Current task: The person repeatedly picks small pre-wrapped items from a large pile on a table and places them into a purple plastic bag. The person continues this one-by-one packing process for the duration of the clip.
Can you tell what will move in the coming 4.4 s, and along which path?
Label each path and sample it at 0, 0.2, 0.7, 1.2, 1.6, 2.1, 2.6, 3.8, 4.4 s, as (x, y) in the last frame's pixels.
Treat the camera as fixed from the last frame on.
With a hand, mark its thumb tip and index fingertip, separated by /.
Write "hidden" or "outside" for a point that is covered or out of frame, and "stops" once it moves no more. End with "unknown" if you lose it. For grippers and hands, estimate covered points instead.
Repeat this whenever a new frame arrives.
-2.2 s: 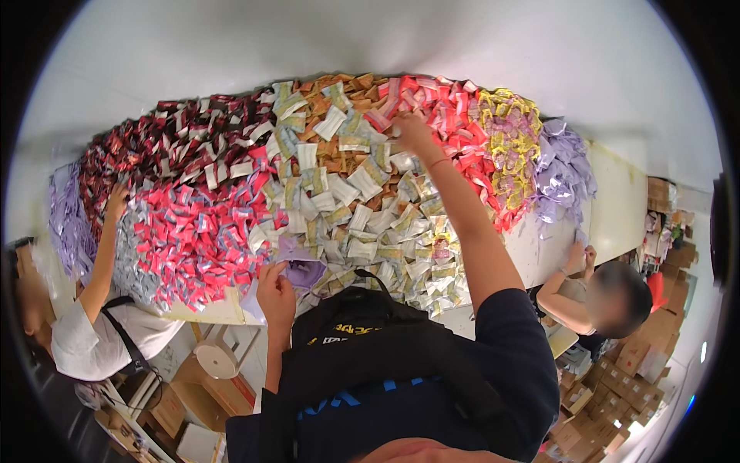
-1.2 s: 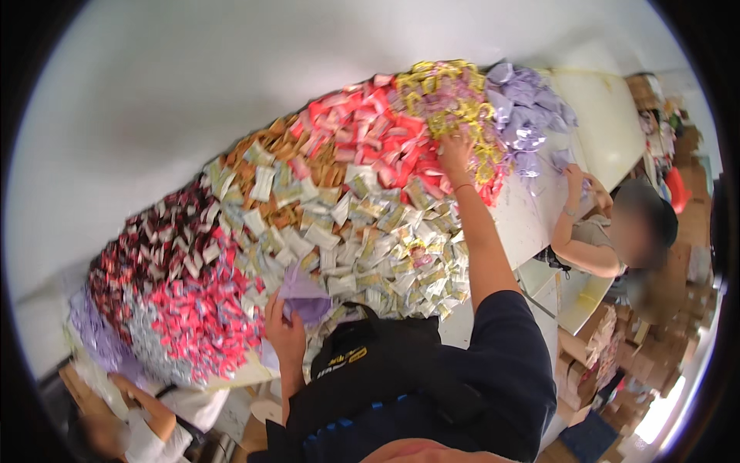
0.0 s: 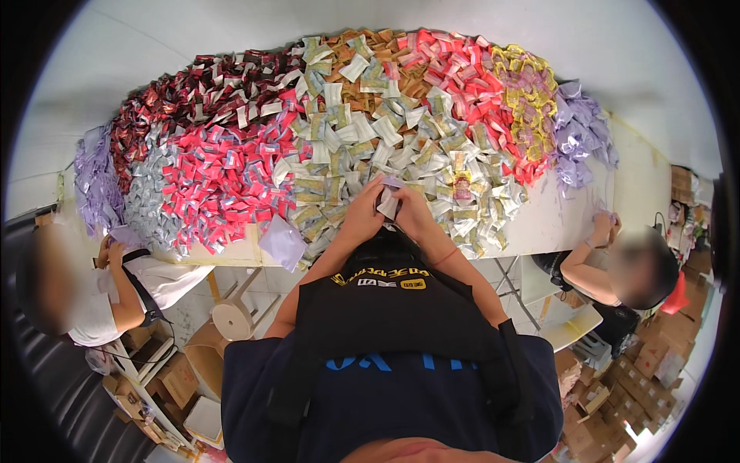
purple drawstring pouch: (391, 190) (398, 185) (406, 198) (390, 193) (400, 198) hidden hidden hidden hidden
handful of wrapped candies: hidden hidden hidden hidden hidden hidden (410, 93) (516, 109) (392, 209)
left hand: (377, 212)/(384, 184) (390, 218)/(405, 193) (388, 192)/(408, 176) (369, 202)/(363, 203) (337, 210)/(337, 222) (292, 203)/(279, 200) (300, 203)/(292, 203) (272, 214)/(269, 213) (298, 223)/(296, 221)
right hand: (391, 196)/(383, 184) (390, 210)/(394, 196) (411, 192)/(408, 178) (417, 184)/(416, 194) (477, 183)/(471, 191) (395, 147)/(401, 131) (415, 97)/(413, 90) (515, 107)/(524, 109) (384, 199)/(378, 184)

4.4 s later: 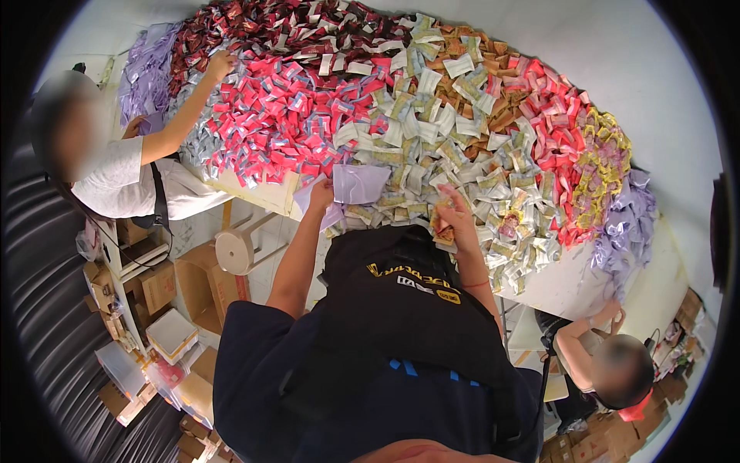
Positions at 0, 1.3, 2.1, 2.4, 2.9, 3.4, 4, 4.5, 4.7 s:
purple drawstring pouch: (358, 184) (445, 197) (450, 199) (443, 208) (450, 199) hidden hidden hidden hidden
purple drawstring pouch: hidden hidden (320, 206) (320, 206) (320, 206) (318, 204) (354, 187) (356, 181) (356, 177)
left hand: (338, 188)/(336, 185) (425, 201)/(419, 201) (439, 197)/(433, 191) (422, 225)/(427, 198) (397, 187)/(394, 197) (300, 226)/(294, 225) (346, 204)/(346, 190) (357, 191)/(346, 184) (350, 185)/(335, 187)
right hand: (440, 208)/(439, 189) (440, 209)/(436, 198) (460, 211)/(460, 193) (463, 216)/(459, 202) (500, 221)/(501, 233) (620, 253)/(623, 235) (396, 212)/(394, 193) (482, 149)/(481, 136) (488, 149)/(493, 142)

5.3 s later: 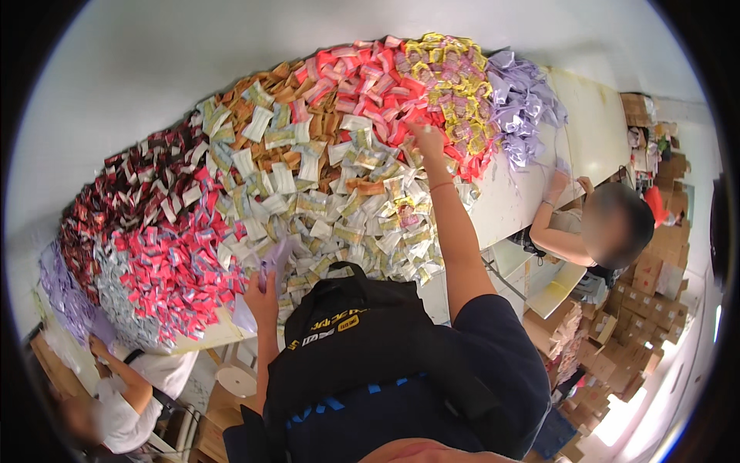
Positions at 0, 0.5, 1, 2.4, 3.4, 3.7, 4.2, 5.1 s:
purple drawstring pouch: (275, 262) (275, 261) (270, 269) (338, 274) (325, 253) (326, 265) (320, 265) (313, 284)
handful of wrapped candies: (416, 134) (461, 127) (447, 153) (342, 279) hidden hidden hidden hidden
left hand: (267, 273)/(265, 283) (264, 273)/(265, 275) (255, 282)/(250, 278) (328, 269)/(322, 270) (324, 249)/(325, 252) (316, 242)/(318, 246) (286, 255)/(289, 275) (268, 257)/(280, 267)
right hand: (409, 125)/(411, 133) (452, 126)/(463, 128) (452, 151)/(461, 148) (343, 264)/(333, 258) (340, 265)/(334, 260) (345, 247)/(340, 237) (367, 221)/(379, 234) (327, 275)/(317, 260)

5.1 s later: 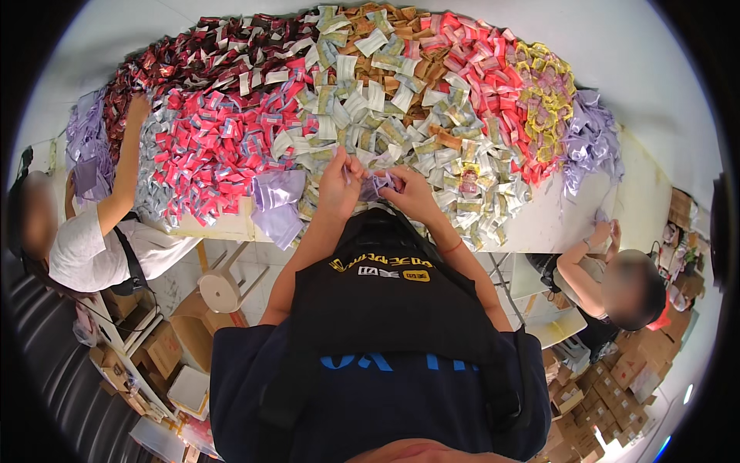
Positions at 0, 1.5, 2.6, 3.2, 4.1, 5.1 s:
purple drawstring pouch: (279, 189) (280, 189) (320, 154) (378, 150) (395, 165) (390, 183)
handful of wrapped candies: hidden hidden (469, 97) (539, 124) hidden hidden
left hand: (338, 148)/(345, 162) (258, 192)/(269, 198) (306, 156)/(296, 171) (356, 144)/(357, 136) (394, 188)/(395, 186) (379, 178)/(375, 182)
right hand: (385, 193)/(381, 175) (413, 167)/(411, 145) (463, 100)/(472, 97) (531, 118)/(538, 131) (378, 168)/(375, 167) (387, 197)/(389, 181)

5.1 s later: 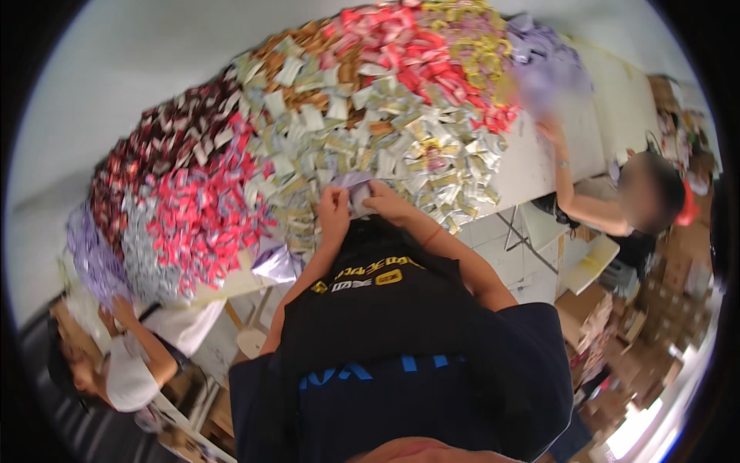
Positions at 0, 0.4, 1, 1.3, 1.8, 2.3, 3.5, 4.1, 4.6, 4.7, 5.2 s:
purple drawstring pouch: (277, 264) (277, 264) (277, 264) (277, 264) (277, 264) (277, 264) (281, 263) (278, 241) (318, 188) (325, 180) (335, 175)
handful of wrapped candies: hidden hidden hidden hidden hidden hidden hidden (388, 127) (445, 70) (470, 65) (459, 76)
left hand: (345, 191)/(344, 196) (351, 192)/(350, 195) (338, 196)/(335, 190) (340, 202)/(343, 191) (339, 193)/(347, 209) (306, 199)/(313, 215) (269, 266)/(261, 256) (267, 241)/(263, 241) (304, 189)/(301, 186) (310, 179)/(308, 179) (321, 165)/(318, 169)
right hand: (360, 204)/(358, 189) (359, 202)/(366, 197) (376, 206)/(372, 179) (371, 202)/(378, 195) (389, 185)/(389, 195) (401, 182)/(409, 195) (393, 166)/(376, 160) (390, 123)/(393, 114) (439, 71)/(450, 61) (453, 63)/(469, 59) (442, 78)/(442, 83)

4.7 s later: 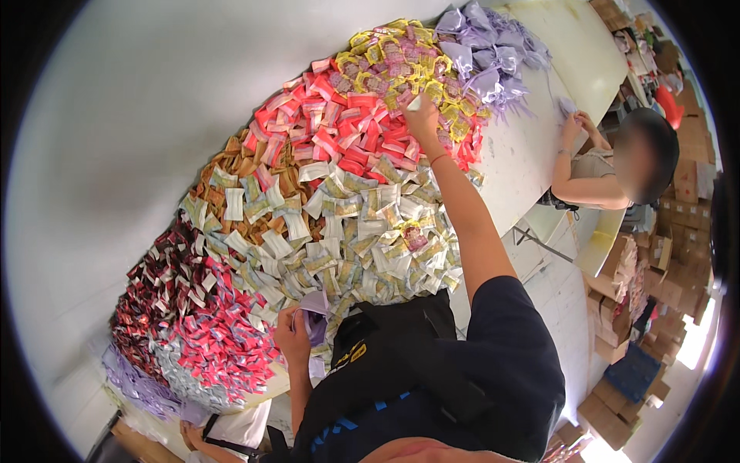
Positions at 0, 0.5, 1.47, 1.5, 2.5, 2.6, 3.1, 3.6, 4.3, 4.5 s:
purple drawstring pouch: (312, 315) (323, 311) (345, 306) (348, 305) (331, 304) (325, 315) (337, 309) (326, 318) (392, 265) hidden
handful of wrapped candies: (415, 104) (407, 135) hidden hidden hidden hidden hidden hidden hidden hidden
left hand: (299, 312)/(298, 311) (303, 297)/(303, 299) (335, 311)/(334, 310) (332, 308)/(331, 308) (326, 293)/(326, 292) (320, 293)/(320, 292) (351, 309)/(337, 298) (302, 327)/(306, 332) (307, 351)/(296, 341) (304, 363)/(285, 355)
right hand: (397, 110)/(412, 97) (389, 147)/(391, 149) (322, 293)/(323, 291) (323, 293)/(324, 291) (350, 310)/(332, 302) (352, 301)/(331, 294) (350, 283)/(348, 278) (385, 254)/(387, 264) (445, 228)/(437, 237) (420, 231)/(431, 206)

